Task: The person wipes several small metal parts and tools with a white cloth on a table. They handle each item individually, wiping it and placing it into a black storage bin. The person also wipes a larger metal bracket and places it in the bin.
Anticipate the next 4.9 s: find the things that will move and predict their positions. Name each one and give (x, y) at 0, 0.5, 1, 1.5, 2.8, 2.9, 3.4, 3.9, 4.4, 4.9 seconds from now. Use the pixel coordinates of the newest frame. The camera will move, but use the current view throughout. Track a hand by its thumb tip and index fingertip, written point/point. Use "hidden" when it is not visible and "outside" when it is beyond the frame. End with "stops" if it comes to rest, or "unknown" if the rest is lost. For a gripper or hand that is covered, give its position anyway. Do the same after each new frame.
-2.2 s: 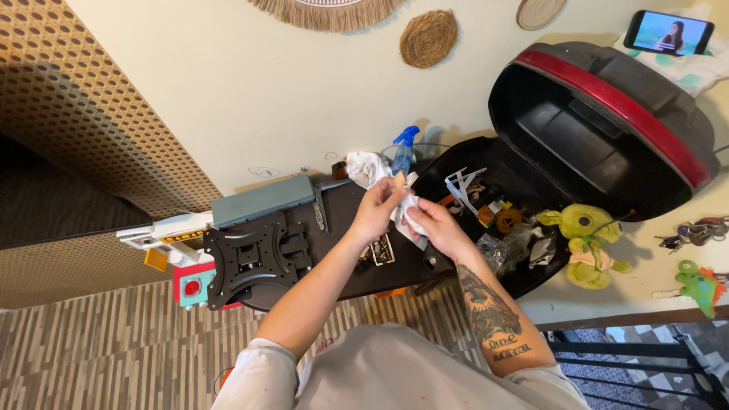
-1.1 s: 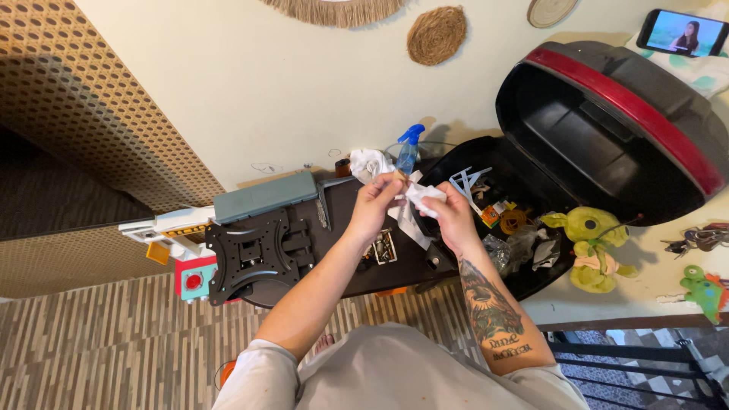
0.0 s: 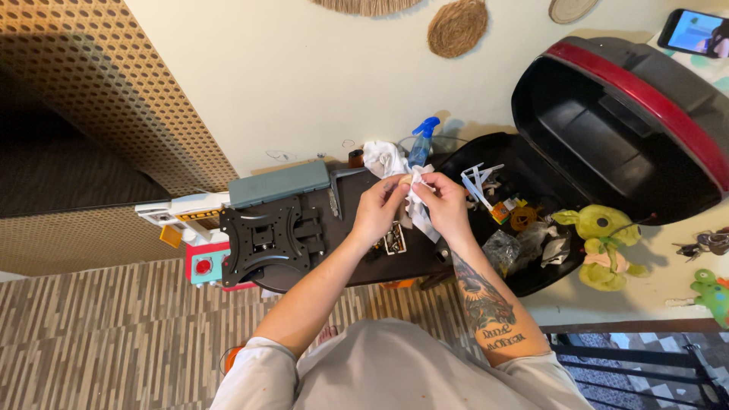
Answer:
white wiping cloth: (419, 189) (420, 190) (421, 219) (442, 231) (499, 251) (499, 249) (512, 216) (505, 214) (478, 191) (414, 202)
small wooden spoon: (407, 180) (403, 183) (404, 211) (421, 216) (504, 205) (505, 196) (496, 184) stops
left hand: (406, 188)/(408, 179) (396, 186)/(405, 179) (406, 223)/(394, 174) (407, 215)/(411, 195) (494, 225)/(490, 209) (500, 226)/(493, 208) (502, 226)/(479, 202) (503, 228)/(478, 203) (451, 207)/(442, 193) (335, 206)/(332, 199)
right hand: (416, 187)/(416, 184) (428, 183)/(433, 174) (413, 214)/(411, 207) (436, 222)/(432, 215) (495, 215)/(488, 211) (497, 214)/(489, 207) (501, 191)/(497, 185) (495, 185)/(498, 178) (483, 168)/(473, 166) (407, 197)/(409, 187)

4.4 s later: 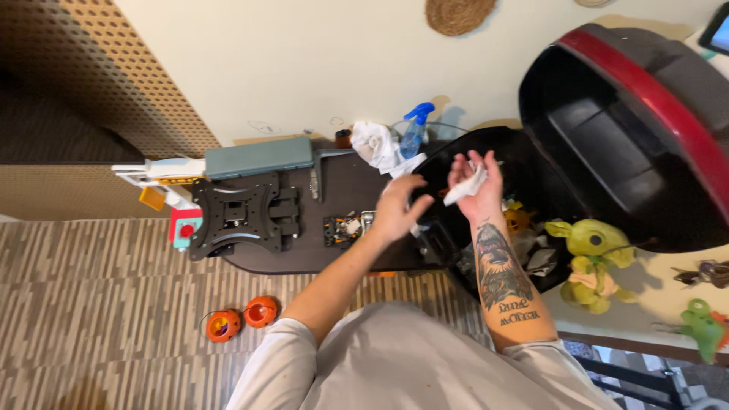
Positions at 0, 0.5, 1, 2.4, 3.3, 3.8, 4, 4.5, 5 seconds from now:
white wiping cloth: (465, 186) (392, 191) (395, 192) (395, 198) (406, 212) (409, 215) (409, 216) (406, 211) (407, 235)
flat silver metal tool: (313, 183) (314, 182) (314, 180) (389, 193) (401, 179) (403, 186) (404, 186) (399, 180) (405, 198)
left hand: (428, 200)/(422, 184) (315, 185)/(312, 177) (309, 190)/(305, 179) (390, 198)/(396, 182) (395, 194)/(397, 176) (394, 203)/(399, 184) (394, 203)/(397, 186) (394, 201)/(392, 175) (401, 220)/(402, 191)
right hand: (473, 161)/(463, 158) (385, 184)/(388, 174) (389, 185)/(392, 176) (398, 198)/(396, 190) (405, 198)/(408, 193) (404, 203)/(409, 188) (405, 202)/(411, 186) (402, 198)/(406, 191) (400, 210)/(403, 201)

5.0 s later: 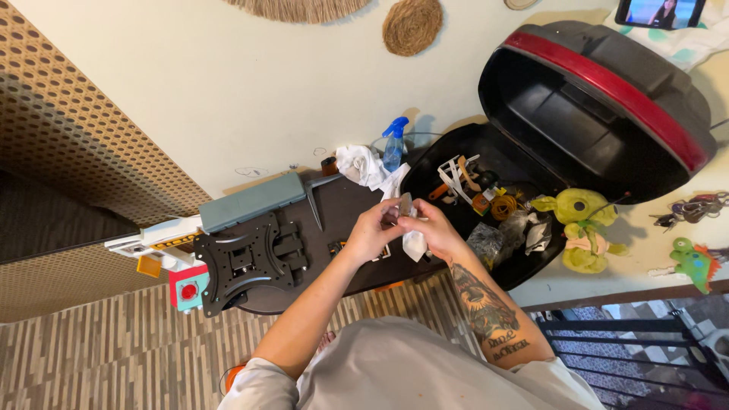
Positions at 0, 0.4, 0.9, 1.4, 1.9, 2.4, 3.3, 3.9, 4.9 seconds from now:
white wiping cloth: (415, 241) (418, 240) (427, 225) (387, 211) (393, 222) (404, 218) (410, 210) (407, 216) (394, 229)
flat silver metal tool: (403, 208) (404, 210) (400, 218) (377, 204) (384, 199) (385, 204) (392, 202) (394, 211) (384, 212)
left hand: (406, 229)/(400, 203) (407, 230)/(403, 202) (396, 218)/(392, 207) (383, 208)/(374, 197) (390, 212)/(384, 198) (388, 213)/(387, 203) (394, 213)/(393, 197) (398, 226)/(396, 202) (389, 220)/(384, 208)
right hand: (403, 221)/(403, 212) (405, 222)/(402, 212) (423, 198)/(421, 202) (390, 205)/(394, 195) (394, 215)/(398, 202) (409, 208)/(410, 203) (417, 200)/(413, 196) (403, 204)/(401, 188) (399, 223)/(393, 198)

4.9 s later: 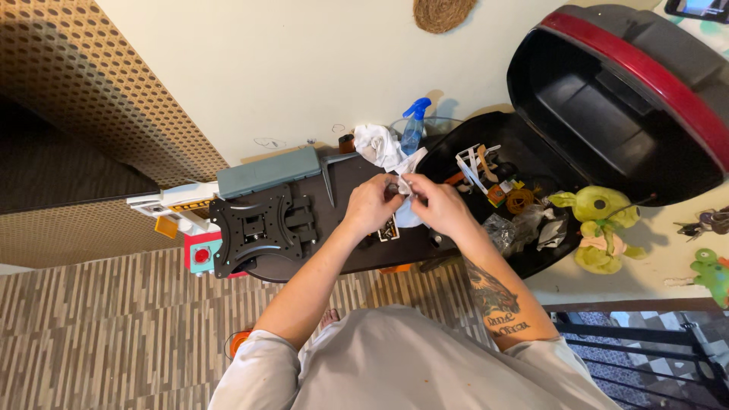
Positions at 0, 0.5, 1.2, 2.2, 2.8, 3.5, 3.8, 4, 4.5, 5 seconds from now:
white wiping cloth: (406, 207) (403, 216) (420, 187) (402, 188) (402, 200) (406, 209) (415, 203) (427, 178) (409, 178) (412, 194)
flat silver metal tool: (396, 189) (398, 193) (394, 182) (392, 175) (396, 189) (398, 205) (397, 211) (395, 188) (396, 185) (399, 195)
left hand: (401, 198)/(397, 185) (402, 204)/(399, 191) (399, 185)/(395, 179) (398, 183)/(396, 174) (400, 197)/(399, 189) (402, 208)/(402, 201) (400, 204)/(400, 207) (393, 180)/(397, 185) (396, 176)/(402, 180) (400, 191)/(402, 190)
right hand: (411, 202)/(407, 176) (409, 209)/(402, 176) (421, 180)/(425, 164) (407, 182)/(403, 166) (401, 198)/(402, 179) (404, 206)/(401, 189) (420, 204)/(410, 184) (433, 176)/(450, 153) (411, 182)/(410, 163) (410, 187)/(418, 194)

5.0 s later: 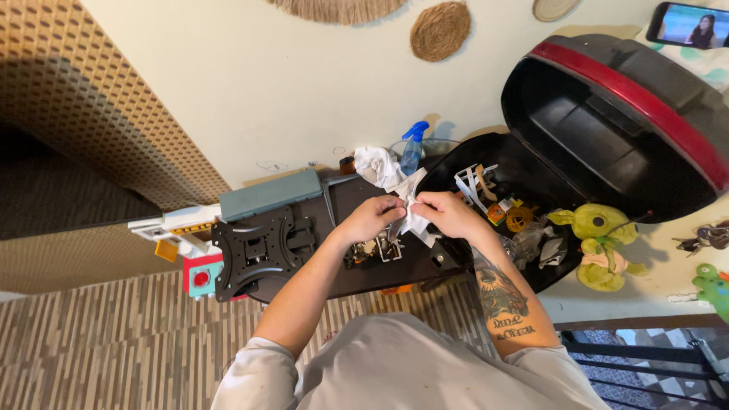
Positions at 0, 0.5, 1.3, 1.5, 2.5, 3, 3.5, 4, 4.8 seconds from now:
white wiping cloth: (413, 215) (426, 185) (410, 208) (410, 209) (427, 188) (413, 198) (428, 187) (436, 187) (418, 202)
flat silver metal tool: (401, 216) (395, 207) (400, 212) (400, 213) (403, 203) (396, 206) (396, 204) (398, 206) (401, 199)
left hand: (402, 212)/(404, 212) (388, 204)/(394, 207) (402, 212)/(400, 208) (403, 211)/(399, 207) (401, 205)/(398, 204) (397, 201)/(398, 207) (393, 199)/(394, 205) (391, 197)/(397, 200) (402, 202)/(397, 197)
right hand: (412, 209)/(420, 215) (435, 189)/(440, 179) (412, 206)/(413, 203) (410, 208)/(413, 204) (434, 185)/(430, 185) (418, 200)/(413, 198) (446, 185)/(433, 181) (458, 179)/(435, 178) (423, 200)/(419, 195)

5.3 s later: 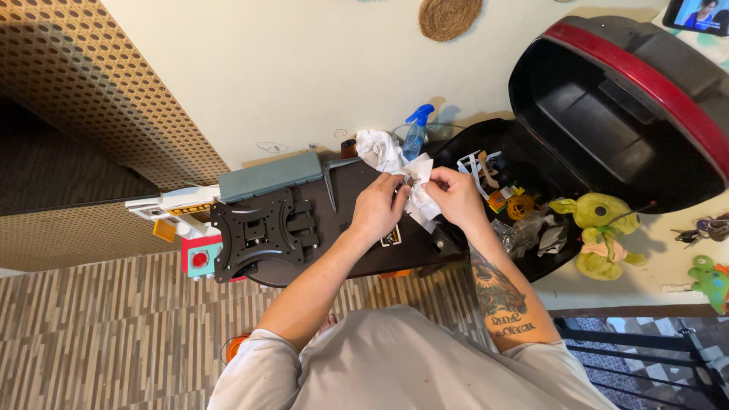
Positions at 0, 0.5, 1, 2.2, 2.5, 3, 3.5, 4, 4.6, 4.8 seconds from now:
white wiping cloth: (421, 188) (423, 186) (424, 190) (421, 182) (428, 186) (417, 187) (417, 206) (415, 208) (433, 181) (433, 183)
flat silver metal tool: (406, 183) (406, 183) (409, 184) (406, 192) (404, 195) (397, 186) (395, 187) (394, 190) (391, 179) (390, 177)
left hand: (407, 188)/(404, 182) (408, 189)/(405, 183) (410, 190)/(407, 186) (408, 193)/(406, 193) (406, 186)/(405, 192) (395, 176)/(397, 177) (389, 174)/(391, 176) (388, 180)/(391, 181) (384, 173)/(388, 177) (382, 170)/(387, 173)
right hand: (424, 184)/(424, 180) (428, 185)/(426, 181) (425, 187)/(423, 181) (434, 185)/(429, 181) (448, 176)/(439, 172) (424, 192)/(416, 181) (411, 203)/(410, 197) (410, 205)/(410, 202) (440, 185)/(435, 179) (446, 181)/(438, 173)

